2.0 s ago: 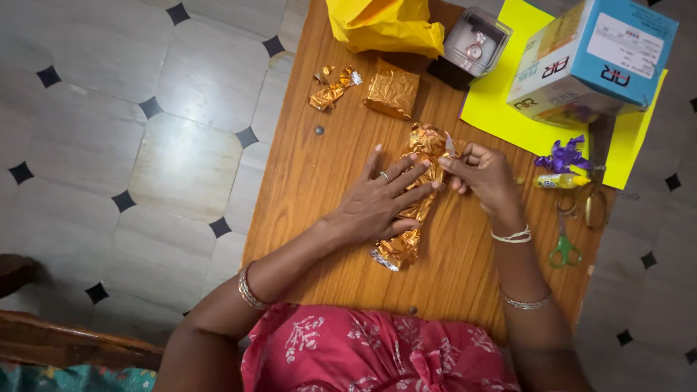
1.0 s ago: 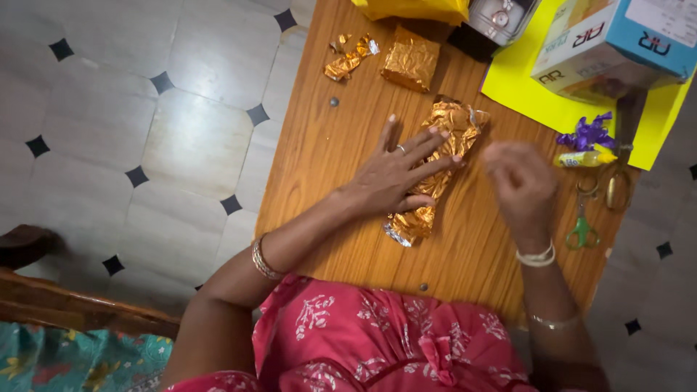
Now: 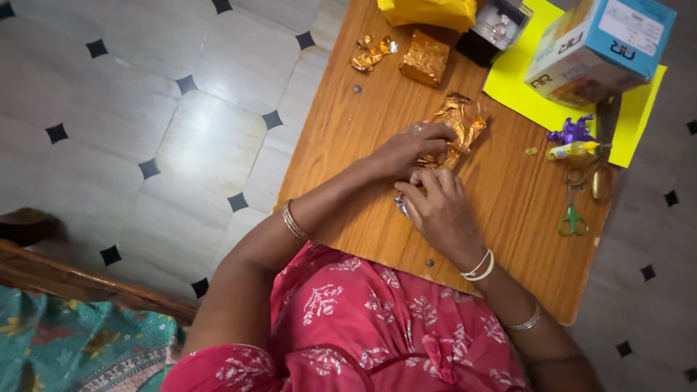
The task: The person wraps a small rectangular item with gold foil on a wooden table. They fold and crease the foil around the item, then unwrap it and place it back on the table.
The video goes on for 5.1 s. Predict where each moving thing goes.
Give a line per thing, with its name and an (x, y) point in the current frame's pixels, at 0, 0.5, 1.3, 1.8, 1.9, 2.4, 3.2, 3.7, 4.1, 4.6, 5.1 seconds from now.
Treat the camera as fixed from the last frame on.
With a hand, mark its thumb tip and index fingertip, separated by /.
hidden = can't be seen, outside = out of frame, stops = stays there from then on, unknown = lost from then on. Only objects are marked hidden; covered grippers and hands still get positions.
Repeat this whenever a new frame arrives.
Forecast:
long gold foil-wrapped item: (444, 152) (441, 154) (443, 153) (441, 152) (440, 154) (442, 153) (443, 152) (443, 152) (443, 152) (446, 148) (450, 131)
left hand: (436, 172)/(436, 158) (438, 180)/(434, 159) (431, 185)/(436, 159) (425, 178)/(434, 157) (424, 180)/(434, 158) (422, 183)/(434, 159) (436, 176)/(435, 159) (423, 184)/(434, 158) (422, 185)/(433, 158) (433, 180)/(436, 156) (432, 168)/(438, 158)
right hand: (405, 200)/(401, 185) (388, 254)/(384, 246) (438, 205)/(430, 193) (442, 203)/(442, 189) (441, 202)/(443, 186) (432, 213)/(427, 199) (424, 206)/(423, 198) (439, 204)/(437, 192) (426, 216)/(427, 198) (431, 196)/(431, 192) (463, 169)/(458, 165)

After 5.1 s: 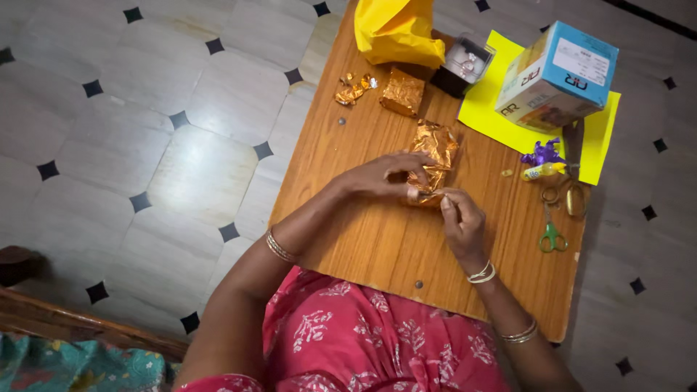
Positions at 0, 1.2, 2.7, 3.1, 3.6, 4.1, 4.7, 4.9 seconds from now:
left hand: (416, 198)/(422, 188) (413, 202)/(420, 186) (415, 185)/(427, 160) (421, 185)/(424, 172) (418, 183)/(428, 169) (416, 166)/(419, 150) (436, 200)/(439, 183) (425, 191)/(435, 181)
right hand: (445, 198)/(441, 194) (437, 200)/(437, 196) (434, 188)/(436, 185) (439, 187)/(458, 156) (436, 187)/(439, 165) (433, 186)/(432, 177) (459, 177)/(459, 162) (465, 182)/(457, 181)

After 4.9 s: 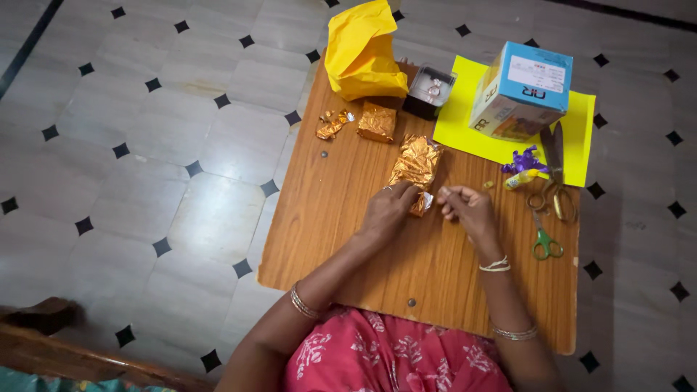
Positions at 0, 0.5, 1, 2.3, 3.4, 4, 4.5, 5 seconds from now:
left hand: (407, 203)/(415, 192) (409, 209)/(417, 197) (406, 207)/(416, 195) (404, 193)/(406, 183) (410, 194)/(403, 169) (412, 198)/(407, 192) (415, 203)/(417, 188) (415, 203)/(417, 191)
right hand: (445, 190)/(440, 190) (431, 204)/(428, 203) (426, 202)/(431, 189) (419, 207)/(413, 189) (434, 190)/(435, 177) (431, 209)/(430, 201) (431, 203)/(431, 195) (424, 203)/(424, 198)

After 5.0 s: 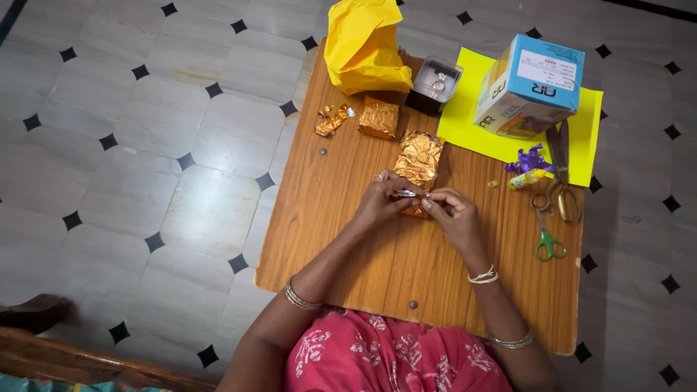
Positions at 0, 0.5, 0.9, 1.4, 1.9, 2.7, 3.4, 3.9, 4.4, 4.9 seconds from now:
long gold foil-wrapped item: (417, 173) (418, 173) (418, 177) (418, 177) (416, 174) (417, 175) (418, 169) (422, 169) (429, 178) (431, 181)
left hand: (415, 203)/(418, 190) (415, 200)/(418, 173) (408, 194)/(407, 171) (407, 186)/(405, 178) (404, 182)/(401, 170) (435, 214)/(432, 195) (438, 207)/(427, 190) (433, 206)/(433, 196) (423, 210)/(434, 196) (429, 213)/(432, 199)
right hand: (425, 203)/(425, 198) (428, 199)/(429, 192) (432, 195)/(432, 188) (433, 196)/(426, 185) (425, 188)/(426, 180) (428, 188)/(427, 182) (450, 175)/(449, 169) (455, 174)/(453, 166) (469, 174)/(470, 162) (472, 174)/(471, 161)

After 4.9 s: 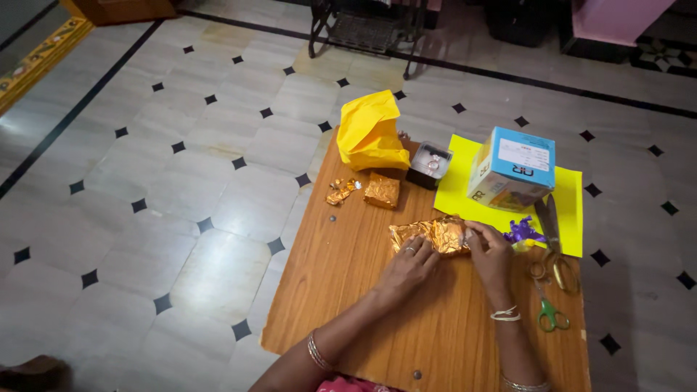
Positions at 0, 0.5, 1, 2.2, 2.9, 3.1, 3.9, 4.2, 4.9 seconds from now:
left hand: (430, 266)/(434, 253) (429, 265)/(436, 250) (424, 261)/(427, 240) (412, 238)/(418, 221) (422, 247)/(426, 223) (421, 246)/(423, 226) (435, 256)/(425, 233) (428, 241)/(426, 234) (438, 247)/(424, 241)
right hand: (470, 232)/(468, 220) (437, 244)/(431, 229) (432, 252)/(425, 226) (424, 246)/(425, 234) (434, 249)/(431, 232) (445, 242)/(443, 229) (444, 249)/(441, 235) stops

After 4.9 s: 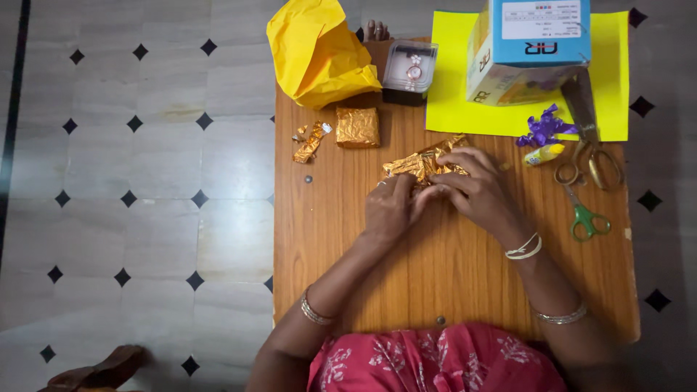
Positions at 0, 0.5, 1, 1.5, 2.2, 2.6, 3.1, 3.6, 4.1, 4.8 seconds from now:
long gold foil-wrapped item: (427, 163) (424, 167) stops
left hand: (433, 189)/(414, 187) (411, 192)/(412, 190) (414, 195)/(419, 188) (418, 200)/(418, 189) (417, 190)/(410, 169) (412, 187)/(411, 166) (408, 192)/(412, 162) (401, 186)/(412, 165) (408, 199)/(411, 164) (415, 187)/(407, 155)
right hand: (443, 188)/(433, 177) (441, 188)/(432, 179) (435, 190)/(429, 170) (433, 183)/(424, 169) (429, 186)/(430, 175) (432, 182)/(430, 173) (418, 205)/(416, 183) (419, 197)/(417, 191) (422, 190)/(416, 187) (431, 199)/(414, 195)

